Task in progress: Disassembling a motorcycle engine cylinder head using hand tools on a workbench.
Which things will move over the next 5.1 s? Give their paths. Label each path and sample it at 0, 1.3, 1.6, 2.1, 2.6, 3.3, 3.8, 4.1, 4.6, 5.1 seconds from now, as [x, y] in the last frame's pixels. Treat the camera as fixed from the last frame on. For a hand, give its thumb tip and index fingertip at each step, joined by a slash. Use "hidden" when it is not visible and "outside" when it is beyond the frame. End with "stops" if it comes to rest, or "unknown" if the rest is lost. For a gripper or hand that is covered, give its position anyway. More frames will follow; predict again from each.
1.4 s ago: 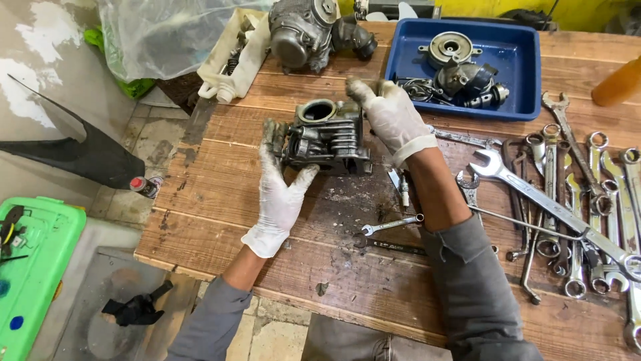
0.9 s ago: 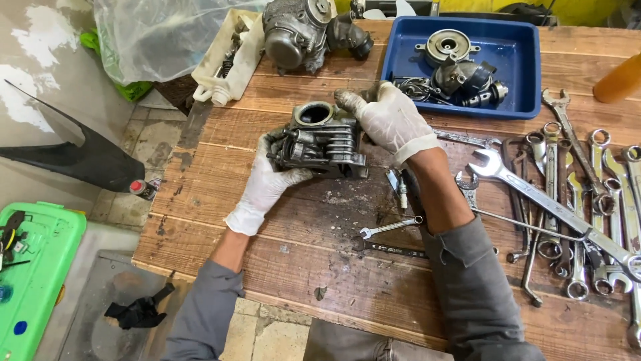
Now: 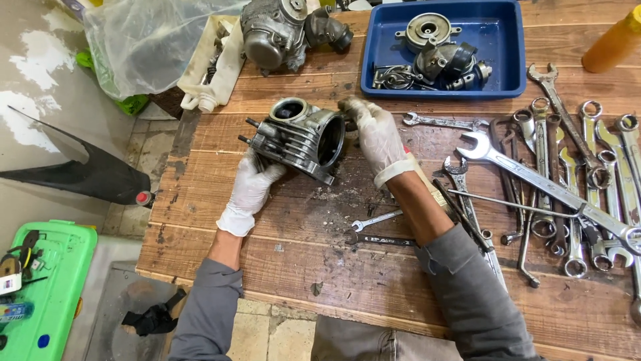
finned metal cylinder head: [298, 140] [301, 150] [299, 152] [299, 152] [295, 153] [304, 155] [301, 155] stops
left hand: [287, 162]/[276, 138] [288, 167]/[271, 131] [289, 184]/[248, 136] [295, 182]/[256, 134] [295, 182]/[259, 138] [286, 180]/[260, 158] [284, 177]/[271, 161] [284, 177]/[273, 164] [280, 176]/[264, 166] [279, 174]/[265, 165]
right hand: [341, 99]/[338, 105] [315, 118]/[317, 123] [321, 119]/[320, 125] [329, 126]/[325, 125] [322, 123]/[317, 125] [327, 118]/[321, 125] [323, 115]/[318, 122] [319, 116]/[315, 122] [317, 121]/[314, 123] [313, 119]/[313, 119]

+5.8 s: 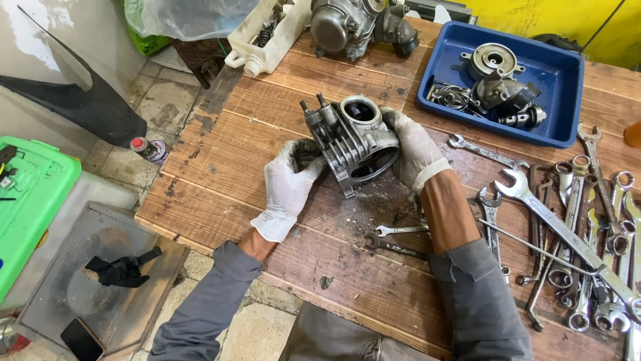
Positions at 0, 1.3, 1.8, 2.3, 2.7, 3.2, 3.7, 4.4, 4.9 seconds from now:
finned metal cylinder head: [351, 142] [354, 142] [348, 153] [361, 154] [364, 148] [323, 166] [309, 173] stops
left hand: [328, 156]/[316, 146] [275, 112]/[259, 99] [475, 72]/[483, 67] [497, 79]/[507, 49] [367, 106]/[371, 101] [312, 134]/[314, 126] [283, 152]/[280, 138] [281, 152]/[277, 134] [276, 155]/[273, 128]
right hand: [375, 108]/[366, 112] [380, 109]/[372, 114] [397, 131]/[398, 120] [387, 115]/[372, 113] [376, 117]/[372, 119] [329, 123]/[332, 113] [354, 120]/[340, 121] [335, 147]/[332, 131] [328, 153]/[322, 135]

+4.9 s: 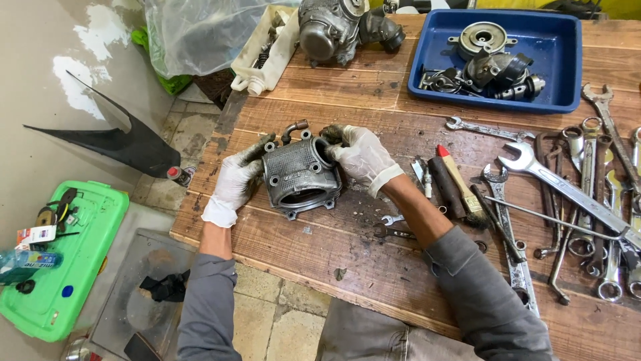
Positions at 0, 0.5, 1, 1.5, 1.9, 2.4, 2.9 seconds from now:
finned metal cylinder head: [301, 173] [301, 178] [344, 165] [360, 157] stops
left hand: [272, 161]/[269, 137] [284, 206]/[264, 157] [323, 140]/[328, 127] [345, 119]/[357, 122] [330, 110]/[347, 126] [332, 106]/[354, 121] [332, 100]/[356, 118]
right hand: [318, 152]/[312, 137] [329, 158]/[325, 148] [384, 175]/[384, 167] [406, 186]/[401, 170] [404, 190]/[421, 167] [405, 188]/[416, 166] [408, 180]/[409, 164]

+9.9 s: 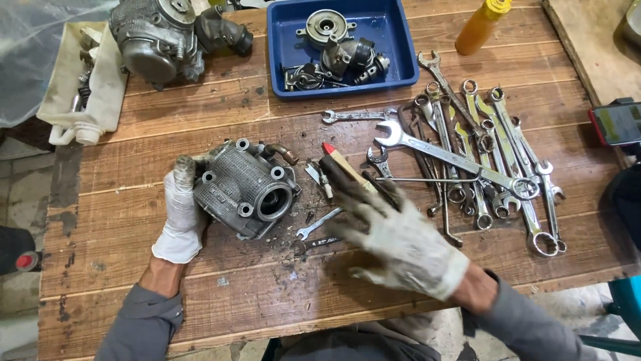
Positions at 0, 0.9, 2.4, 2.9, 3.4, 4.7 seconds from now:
finned metal cylinder head: [245, 189] [255, 188] [278, 147] [277, 141] stops
small silver combination wrench: [319, 223] hidden [348, 121] [353, 122] [353, 128] [353, 128]
dark combination wrench: [325, 242] [350, 161] hidden hidden hidden hidden
wooden brush with red tip: [347, 168] [391, 136] [385, 115] [384, 118] [388, 129] [388, 129]
dark tubular socket wrench: [338, 176] [375, 136] [375, 116] [376, 119] [375, 123] [377, 126]
spark plug: [327, 187] hidden hidden [364, 120] stops
metal feeler gauge: [314, 173] [344, 147] hidden hidden hidden hidden
left hand: [186, 160]/[220, 155] [218, 189]/[225, 156] [263, 167]/[250, 128] [259, 165]/[249, 119] stops
right hand: [354, 277]/[323, 223] [353, 177]/[354, 151] [345, 155]/[344, 139] [338, 162]/[337, 148] [333, 170]/[333, 156] [334, 177]/[336, 166]

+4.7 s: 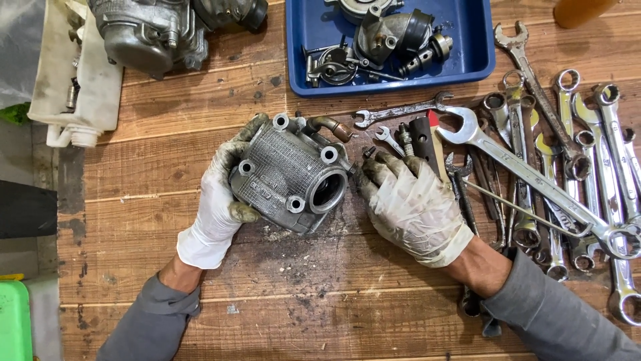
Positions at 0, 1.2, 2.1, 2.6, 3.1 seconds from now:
left hand: [259, 219]/[256, 145] [260, 221]/[259, 145] [263, 223]/[261, 145] [259, 222]/[258, 145] [249, 219]/[244, 137]
right hand: [362, 204]/[365, 187] [369, 179]/[369, 162] [360, 201]/[362, 182] [365, 199]/[362, 181] [372, 200]/[359, 175]

